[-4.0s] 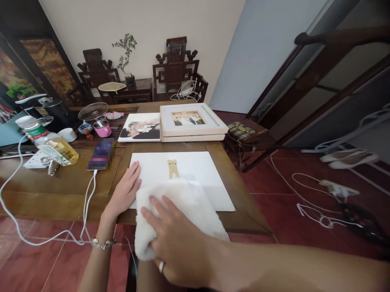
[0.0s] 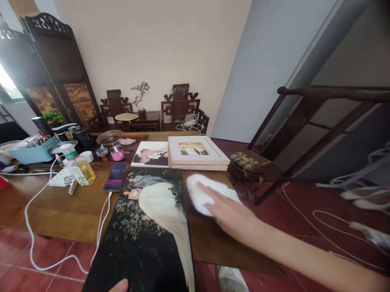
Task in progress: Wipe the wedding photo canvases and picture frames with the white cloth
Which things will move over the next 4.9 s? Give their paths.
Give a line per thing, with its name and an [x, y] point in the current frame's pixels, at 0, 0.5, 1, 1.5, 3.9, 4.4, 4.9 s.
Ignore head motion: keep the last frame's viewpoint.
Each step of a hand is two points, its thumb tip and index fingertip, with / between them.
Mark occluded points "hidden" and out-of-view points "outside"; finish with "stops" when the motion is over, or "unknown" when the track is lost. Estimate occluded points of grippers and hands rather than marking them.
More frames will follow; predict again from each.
white cloth: [210, 193] [202, 210] [202, 210] [202, 210] [217, 207] [220, 208] [266, 192]
dark wedding canvas of bride in gown: hidden hidden [141, 206] [141, 168] [156, 153] stops
white wedding canvas of couple close-up: [151, 153] [150, 155] [153, 138] [159, 116] hidden hidden [160, 235]
right hand: [217, 219]/[214, 220] [151, 165]/[151, 159] unknown

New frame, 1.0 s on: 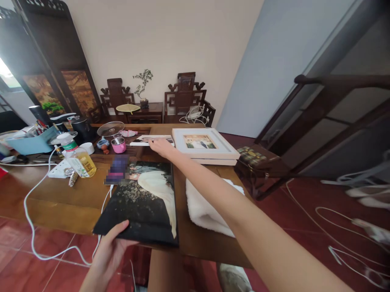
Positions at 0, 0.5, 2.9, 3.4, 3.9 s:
white cloth: [210, 208] [210, 208] [225, 204] [229, 205] [287, 191]
dark wedding canvas of bride in gown: [143, 201] [143, 162] [160, 145] stops
white wedding canvas of couple close-up: [157, 129] [164, 104] hidden hidden [165, 232]
left hand: [128, 224]/[127, 208] [136, 167]/[137, 162] unknown

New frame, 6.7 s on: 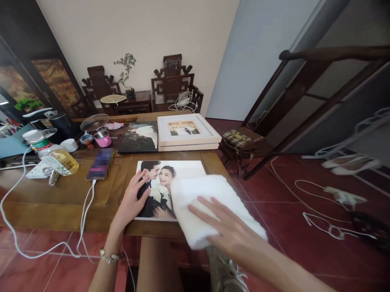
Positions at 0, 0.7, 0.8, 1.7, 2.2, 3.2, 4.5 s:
white cloth: [212, 209] [205, 189] [215, 213] [208, 221] [185, 163] [183, 191] [203, 175]
right hand: [207, 230]/[207, 240] [200, 206]/[193, 211] [205, 235]/[209, 244] [208, 243]/[203, 254] [186, 175]/[170, 173] [181, 210]/[170, 212] [213, 192]/[191, 192]

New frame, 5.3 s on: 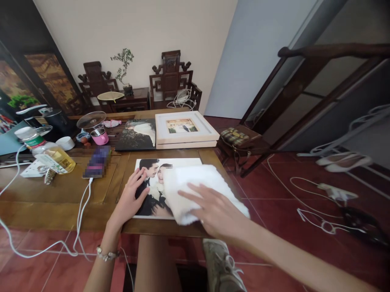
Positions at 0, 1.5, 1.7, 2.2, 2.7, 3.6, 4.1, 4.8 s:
white cloth: [200, 192] [186, 213] [178, 170] [182, 209] [185, 163] [156, 158] [200, 161] [202, 168]
left hand: [149, 188]/[150, 172] [143, 185]/[148, 171] [143, 185]/[148, 171] [143, 184]/[148, 170] [142, 183]/[146, 169] [144, 186]/[146, 173] [144, 186]/[146, 171] unknown
right hand: [204, 214]/[188, 217] [180, 238]/[170, 240] [175, 189]/[161, 186] [170, 238]/[166, 237] [177, 179]/[165, 173] [154, 168]/[140, 166] [207, 175]/[188, 170] [207, 185]/[189, 184]

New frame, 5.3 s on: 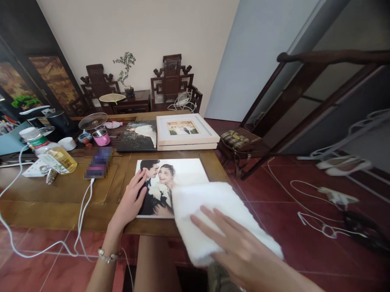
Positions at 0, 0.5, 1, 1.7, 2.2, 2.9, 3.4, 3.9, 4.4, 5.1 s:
white cloth: [219, 221] [193, 162] [215, 223] [202, 191] [194, 168] [211, 201] [204, 188] [184, 164] [192, 215] [180, 182]
right hand: [216, 246]/[213, 255] [196, 176]/[179, 174] [216, 255]/[206, 257] [202, 217]/[186, 213] [198, 184]/[181, 183] [228, 224]/[206, 227] [203, 214]/[189, 212] [177, 183]/[167, 179] [191, 247]/[171, 245] [170, 193]/[159, 191]

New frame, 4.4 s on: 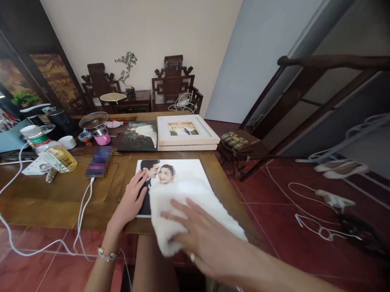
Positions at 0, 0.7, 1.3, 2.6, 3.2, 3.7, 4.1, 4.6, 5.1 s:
white cloth: [192, 215] [180, 183] [187, 165] [167, 161] [207, 187] [199, 173] [204, 188] [197, 169] [208, 204]
right hand: [190, 247]/[171, 245] [170, 193]/[159, 191] [177, 180]/[168, 176] [161, 172]/[154, 172] [204, 203]/[193, 204] [200, 189]/[190, 190] [204, 209]/[192, 211] [194, 181]/[186, 182] [210, 229]/[199, 234]

